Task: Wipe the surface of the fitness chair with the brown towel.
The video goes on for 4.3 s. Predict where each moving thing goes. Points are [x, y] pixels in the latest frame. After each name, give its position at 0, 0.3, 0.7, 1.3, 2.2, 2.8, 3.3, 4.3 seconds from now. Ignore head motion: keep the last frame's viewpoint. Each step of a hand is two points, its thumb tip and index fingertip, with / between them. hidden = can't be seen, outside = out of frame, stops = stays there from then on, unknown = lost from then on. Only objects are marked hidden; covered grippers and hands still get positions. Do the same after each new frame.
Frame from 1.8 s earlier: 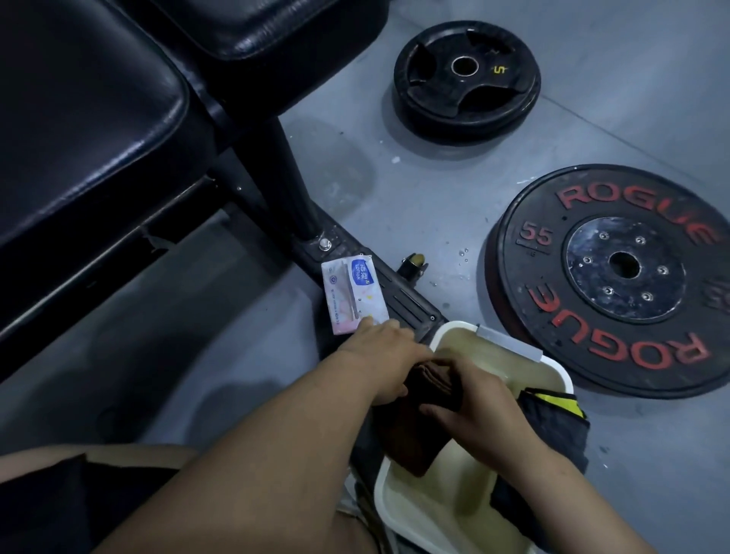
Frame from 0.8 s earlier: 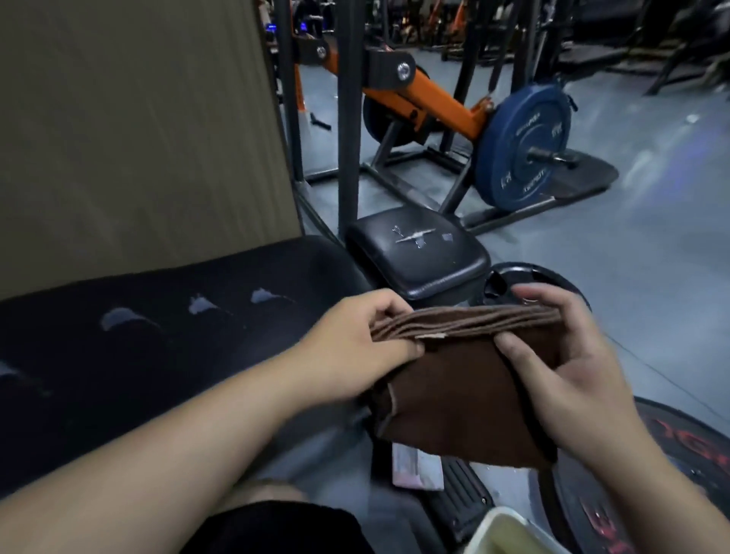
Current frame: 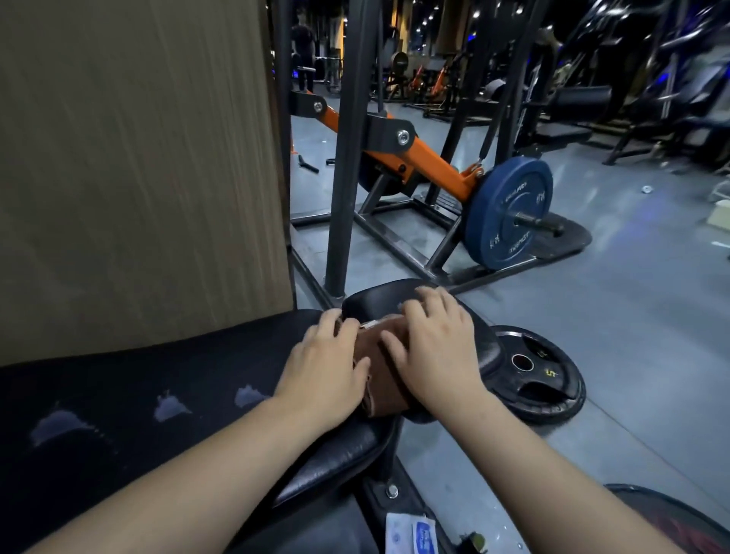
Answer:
folded brown towel: [394, 363] [403, 355] [439, 344] [400, 328] [397, 337] [435, 339] [416, 346] [377, 322]
left hand: [369, 355]/[359, 327] [346, 366]/[324, 325] [363, 387]/[325, 327] stops
right hand: [385, 339]/[408, 320] [358, 356]/[384, 315] [417, 349]/[428, 304] [363, 350]/[371, 302] [366, 352]/[365, 308] [416, 344]/[414, 305] [390, 342]/[413, 310] [355, 321]/[356, 290]

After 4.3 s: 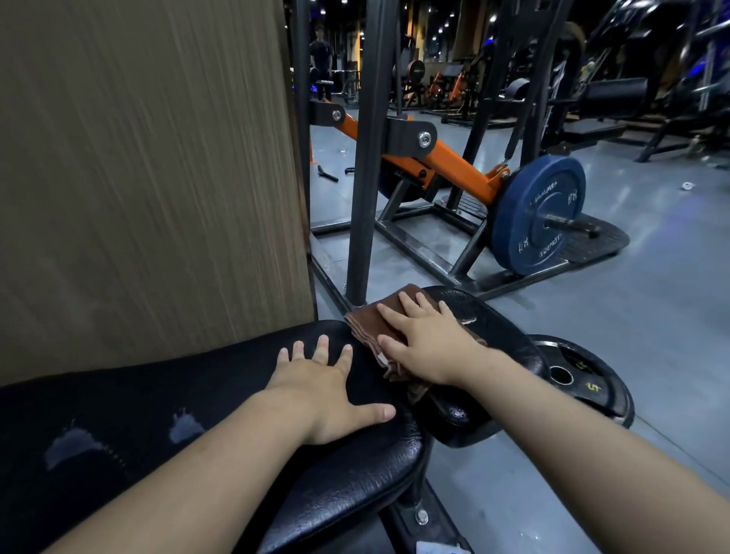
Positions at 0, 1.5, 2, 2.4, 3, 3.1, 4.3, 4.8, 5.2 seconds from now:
folded brown towel: [404, 334] [491, 335] [510, 393] [456, 391] [387, 313] [391, 315] [438, 362] [345, 374] [295, 357]
left hand: [392, 409]/[348, 342] [391, 407]/[349, 343] [392, 407]/[349, 343] [393, 408]/[348, 343] [391, 406]/[347, 341] [391, 407]/[347, 341] [291, 422]/[272, 365] [266, 471]/[234, 367] [211, 484]/[185, 371]
right hand: [380, 333]/[380, 299] [489, 324]/[497, 306] [496, 399]/[499, 357] [422, 400]/[421, 364] [360, 322]/[358, 297] [365, 324]/[361, 297] [425, 354]/[417, 318] [322, 374]/[306, 335] [257, 361]/[261, 319]

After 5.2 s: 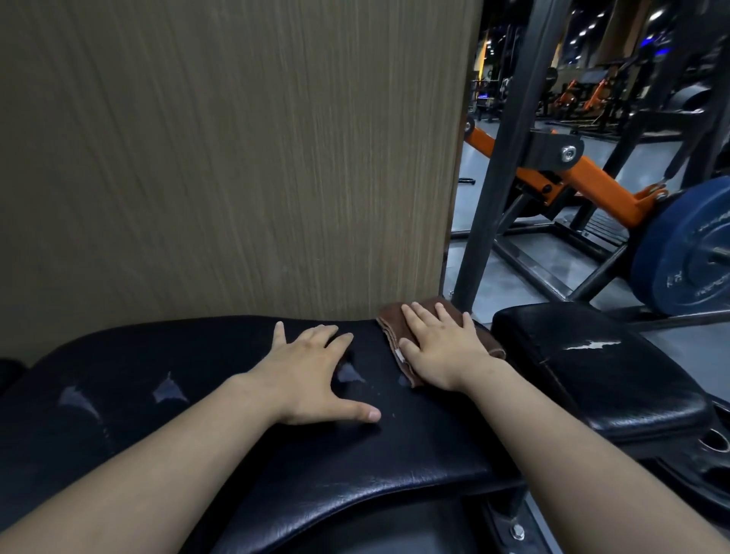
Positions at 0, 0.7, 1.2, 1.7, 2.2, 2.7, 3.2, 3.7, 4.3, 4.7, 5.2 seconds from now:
folded brown towel: [431, 339] [410, 416] [417, 409] [442, 386] [448, 372] [338, 367] [234, 367] [141, 363] [1, 503] outside [71, 379]
left hand: [377, 415]/[350, 329] [305, 452]/[280, 349] [321, 462]/[299, 358] [288, 465]/[270, 362] [221, 455]/[212, 361] [164, 444]/[156, 364] [59, 450]/[51, 375] outside outside outside outside
right hand: [402, 335]/[405, 302] [375, 423]/[379, 356] [372, 399]/[394, 350] [404, 379]/[428, 335] [406, 361]/[434, 325] [296, 358]/[325, 319] [185, 364]/[221, 323] [87, 367]/[127, 324] outside outside [13, 391]/[50, 340]

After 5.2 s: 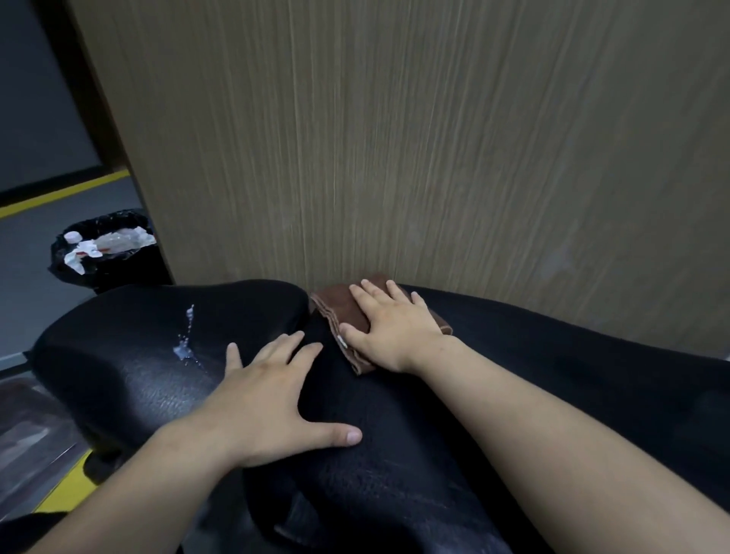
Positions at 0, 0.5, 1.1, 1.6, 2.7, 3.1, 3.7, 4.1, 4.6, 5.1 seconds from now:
folded brown towel: [374, 324] [547, 367] outside outside [390, 490] [320, 447] [479, 393] [594, 410] [727, 441] outside
left hand: [358, 435]/[322, 335] [433, 426]/[386, 343] [530, 447]/[462, 353] [528, 447]/[460, 355] [302, 356]/[290, 337] [293, 343]/[290, 329] [371, 365]/[354, 333] [449, 396]/[419, 344] [610, 462]/[547, 374] [612, 462]/[557, 378]
right hand: [341, 323]/[353, 282] [510, 358]/[520, 313] outside outside [323, 487]/[369, 396] [251, 441]/[319, 377] [434, 379]/[464, 333] [547, 393]/[566, 345] [688, 436]/[680, 368] outside

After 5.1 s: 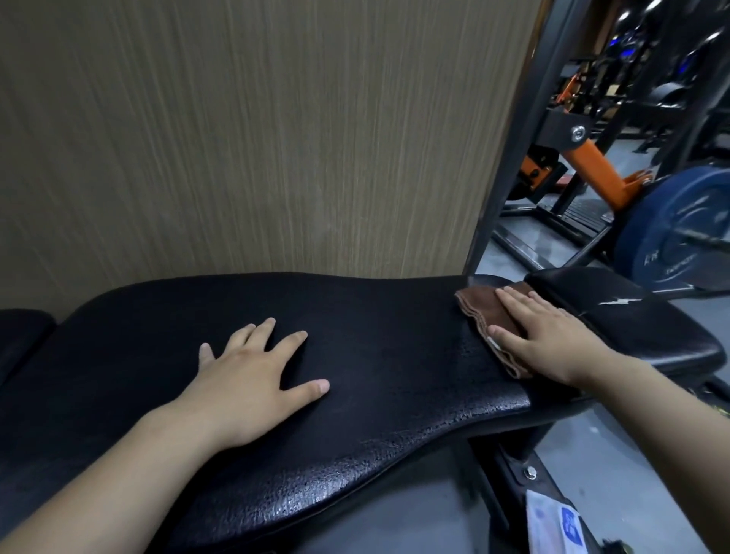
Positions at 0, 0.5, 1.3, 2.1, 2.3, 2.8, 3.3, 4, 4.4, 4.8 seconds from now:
folded brown towel: [516, 327] [507, 301] [395, 292] [285, 287] [256, 287] [183, 293] [99, 311] [38, 393] outside [104, 519]
left hand: [328, 381]/[304, 325] [331, 380]/[305, 323] [326, 379]/[300, 316] [216, 345]/[180, 294] [188, 344]/[154, 294] [106, 355]/[70, 316] outside/[2, 346] outside outside outside/[11, 356]
right hand: [490, 326]/[496, 284] [490, 298]/[493, 268] [373, 284]/[374, 264] [256, 282]/[263, 254] [226, 283]/[234, 254] [147, 290]/[161, 260] [62, 306]/[68, 289] outside outside outside/[70, 493]

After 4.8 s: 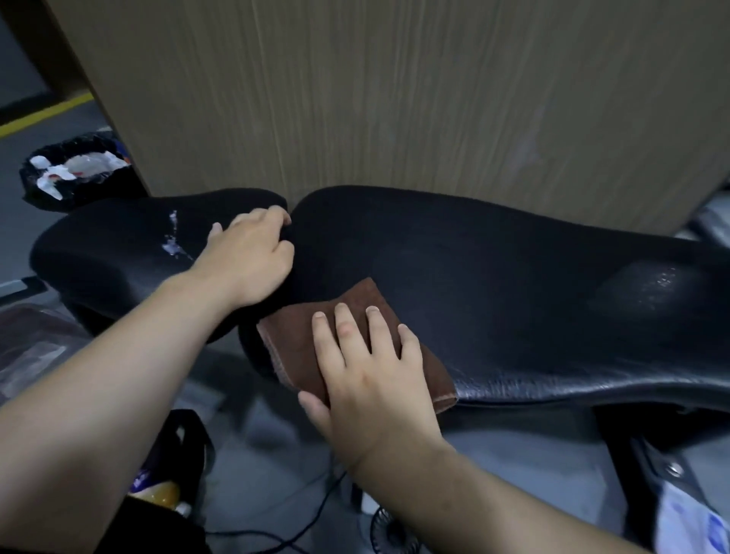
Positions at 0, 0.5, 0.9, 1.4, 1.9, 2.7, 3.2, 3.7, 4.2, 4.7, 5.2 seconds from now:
folded brown towel: [354, 354] [497, 368] [617, 363] outside outside [548, 266] [473, 291] [465, 288] [429, 271] [411, 278] [413, 276]
left hand: [282, 241]/[288, 221] [405, 286]/[408, 258] [482, 308]/[485, 278] [493, 319]/[498, 290] [493, 296]/[499, 264] [419, 270]/[398, 240] [399, 263]/[387, 233] [407, 272]/[388, 273] [396, 272]/[377, 270] [406, 274]/[368, 240] [382, 247]/[391, 220]
right hand: [305, 408]/[332, 328] [455, 413]/[478, 337] [582, 402]/[605, 336] outside outside [510, 265]/[517, 225] [430, 295]/[430, 244] [429, 297]/[477, 248] [429, 308]/[417, 240] [405, 278]/[434, 223] [417, 268]/[431, 224]

